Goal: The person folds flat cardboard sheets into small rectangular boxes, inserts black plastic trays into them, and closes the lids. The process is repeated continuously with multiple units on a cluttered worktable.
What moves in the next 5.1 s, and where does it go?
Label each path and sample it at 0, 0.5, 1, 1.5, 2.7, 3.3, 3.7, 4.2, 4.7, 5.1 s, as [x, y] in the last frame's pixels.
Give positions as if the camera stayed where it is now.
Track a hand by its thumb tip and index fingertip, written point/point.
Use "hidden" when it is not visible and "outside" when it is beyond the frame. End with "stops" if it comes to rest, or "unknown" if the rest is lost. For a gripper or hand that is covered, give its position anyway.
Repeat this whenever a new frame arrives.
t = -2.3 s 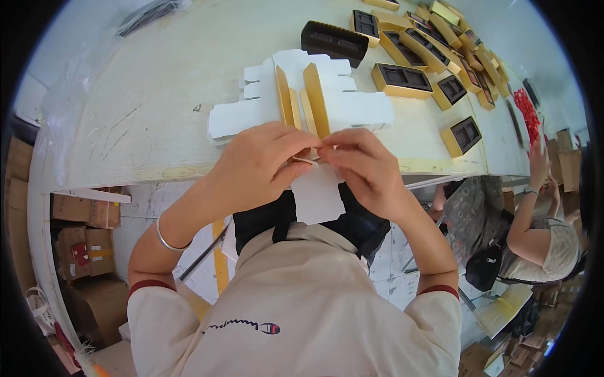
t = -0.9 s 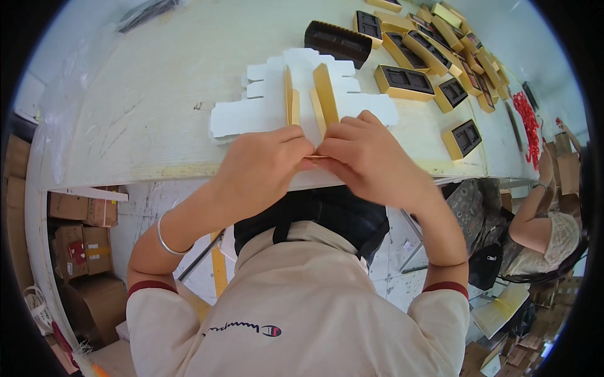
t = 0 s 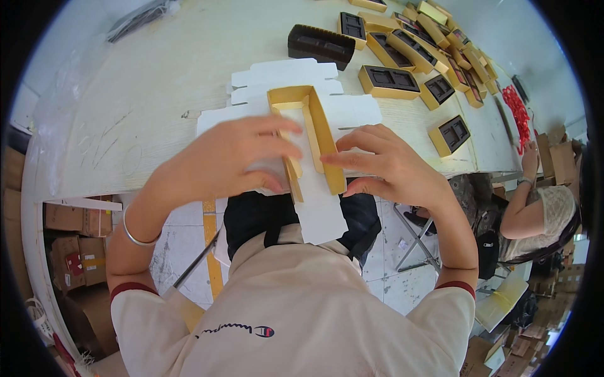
gold cardboard box: [306, 146] [297, 129] [299, 114] [290, 108] [290, 112] [301, 134] [299, 132] [295, 126] [305, 140] [298, 139]
black plastic tray: [321, 46] [321, 46] [321, 46] [321, 46] [321, 46] [321, 46] [311, 44] [312, 16] [317, 128] [340, 132]
left hand: [269, 180]/[283, 156] [284, 191]/[269, 159] [291, 160]/[284, 152] [282, 149]/[268, 145] [277, 164]/[279, 99] [264, 165]/[278, 109] [263, 164]/[274, 100] [257, 153]/[268, 94] [273, 155]/[286, 98] [270, 161]/[287, 101]
right hand: [348, 186]/[329, 163] [311, 155]/[325, 151] [300, 163]/[306, 141] [300, 191]/[299, 170] [312, 160]/[313, 158] [374, 91]/[365, 77] [328, 58]/[333, 58] [338, 18]/[339, 33] [337, 104]/[344, 82] [357, 164]/[348, 130]

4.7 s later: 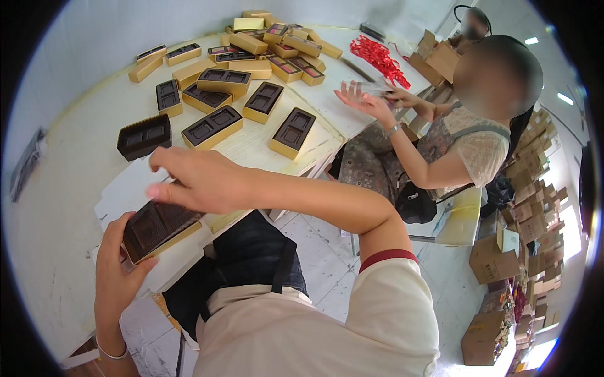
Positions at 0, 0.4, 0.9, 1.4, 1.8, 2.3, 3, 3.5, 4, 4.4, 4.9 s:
gold cardboard box: [165, 236] [159, 239] [159, 246] [163, 246] [155, 239] [152, 241] [157, 231] [164, 236] [231, 96] [238, 93] [238, 93]
black plastic tray: [160, 226] [175, 220] [158, 239] [160, 242] [155, 235] [152, 238] [153, 229] [160, 232] [229, 90] [237, 88] [237, 88]
gold cardboard box: [132, 196] [132, 196] [132, 196] [132, 196] [132, 196] [132, 196] [132, 196] [132, 196] [132, 196] [148, 230] [150, 228]
left hand: [152, 262]/[131, 213] [151, 269]/[134, 214] [154, 274]/[134, 212] [160, 260]/[146, 210] [152, 260]/[149, 213] [155, 252]/[143, 211] [124, 251]/[106, 204] [161, 274]/[132, 218] [172, 296]/[150, 263] [165, 295]/[148, 267] [154, 281]/[143, 263]
right hand: [156, 202]/[160, 171] [205, 235]/[179, 214] [192, 252]/[174, 237] [186, 246]/[167, 238] [184, 258]/[172, 231] [185, 275]/[165, 232] [197, 252]/[170, 209] [203, 248]/[175, 215] [232, 125]/[221, 98] [208, 257]/[190, 235] [181, 228]/[183, 222]

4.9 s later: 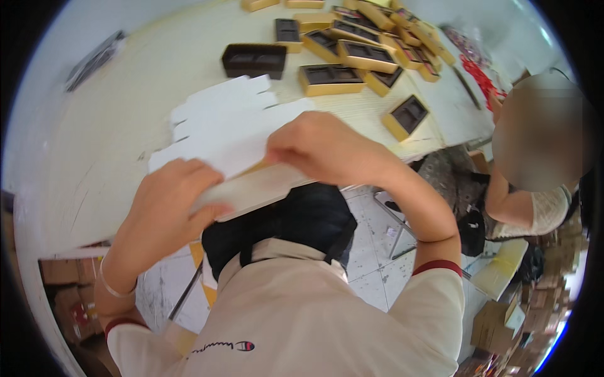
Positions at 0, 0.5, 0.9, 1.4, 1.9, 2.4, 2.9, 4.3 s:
gold cardboard box: [241, 146] [234, 140] [230, 129] [220, 88] [242, 158] [238, 142] [241, 133] [242, 156]
left hand: [218, 202]/[214, 180] [224, 183]/[221, 163] [219, 158]/[215, 154] [216, 149]/[216, 141] [229, 138]/[226, 129] [236, 191]/[232, 167] [228, 166]/[225, 161] [225, 196]/[230, 173]
right hand: [274, 159]/[278, 154] [270, 170]/[267, 157] [257, 147]/[263, 143] [252, 122]/[253, 110] [305, 189]/[296, 175] [253, 153]/[253, 139] [272, 145]/[269, 142] [257, 189]/[260, 171]

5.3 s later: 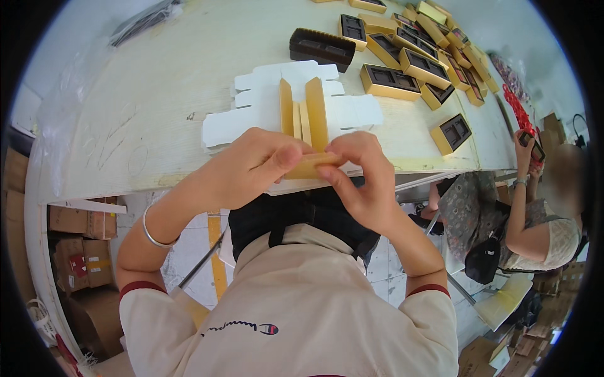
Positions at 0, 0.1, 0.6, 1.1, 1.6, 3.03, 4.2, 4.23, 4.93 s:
gold cardboard box: [304, 130] [303, 129] [301, 124] [304, 129] [300, 119] [304, 125] [304, 121] [303, 121] [289, 133]
left hand: [309, 170]/[307, 162] [307, 166]/[307, 145] [307, 155]/[299, 125] [292, 174]/[286, 166] [291, 162]/[301, 133] [301, 164]/[296, 160] [295, 171]/[284, 158] [293, 172]/[281, 158] [252, 158]/[255, 115]
right hand: [318, 175]/[327, 155] [316, 163]/[327, 140] [318, 164]/[315, 144] [329, 175]/[317, 156] [330, 164]/[321, 141] [339, 196]/[320, 163] [332, 104]/[330, 90] [337, 78]/[339, 66] [327, 151]/[327, 104]

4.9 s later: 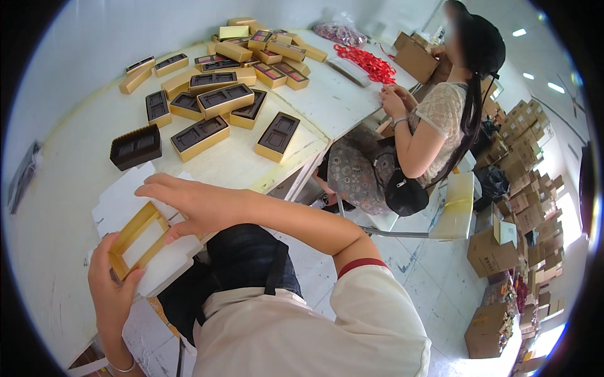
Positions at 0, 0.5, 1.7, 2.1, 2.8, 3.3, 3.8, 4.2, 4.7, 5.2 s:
gold cardboard box: [140, 240] [142, 239] [149, 235] [153, 238] [153, 242] [151, 237] [164, 225] [170, 228] [166, 230] [162, 234]
black plastic tray: [136, 147] [136, 147] [131, 138] [175, 219] [165, 221] [165, 209] [176, 208] [156, 229] [156, 231] [155, 233]
left hand: [134, 271]/[115, 239] [142, 274]/[117, 235] [145, 267]/[121, 225] [150, 269]/[119, 219] [153, 272]/[122, 213] [141, 272]/[124, 218] [146, 268]/[135, 213] [152, 258]/[138, 204] [177, 256]/[145, 197] [181, 269]/[148, 199]
right hand: [170, 238]/[145, 204] [168, 234]/[151, 215] [144, 133]/[152, 129] [169, 187]/[188, 200] [197, 227]/[171, 206] [197, 213]/[171, 197] [216, 207]/[183, 193] [192, 229]/[171, 219] [190, 221]/[168, 225] [188, 225]/[167, 228]

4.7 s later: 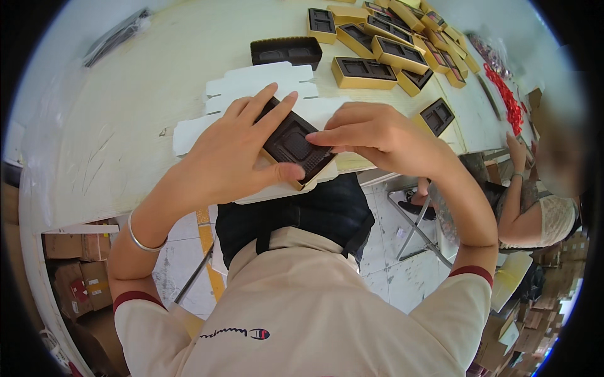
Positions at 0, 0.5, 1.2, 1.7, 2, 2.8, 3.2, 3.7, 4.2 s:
gold cardboard box: [288, 143] [282, 145] [278, 146] [268, 141] [278, 137] [400, 32] [377, 26] [387, 28] [387, 28]
black plastic tray: [289, 139] [286, 142] [282, 144] [270, 137] [279, 133] [402, 24] hidden hidden hidden
white and gold flat cardboard sheet: [255, 90] [255, 90] [255, 90] [255, 90] [255, 90] [255, 90] [265, 129] [270, 123] [264, 128]
left hand: [296, 177]/[289, 99] [293, 193]/[294, 102] [294, 199]/[297, 128] [295, 205]/[292, 129] [288, 198]/[282, 110] [243, 192]/[244, 143] [243, 204]/[239, 174] [229, 139]/[226, 141] [251, 166]/[249, 149]
right hand: [339, 150]/[315, 142] [332, 153]/[311, 144] [328, 154]/[318, 150] [313, 184]/[306, 156] [310, 192]/[313, 146] [421, 51]/[419, 31] [365, 33]/[364, 7] [287, 140]/[285, 126] [297, 166]/[292, 144]

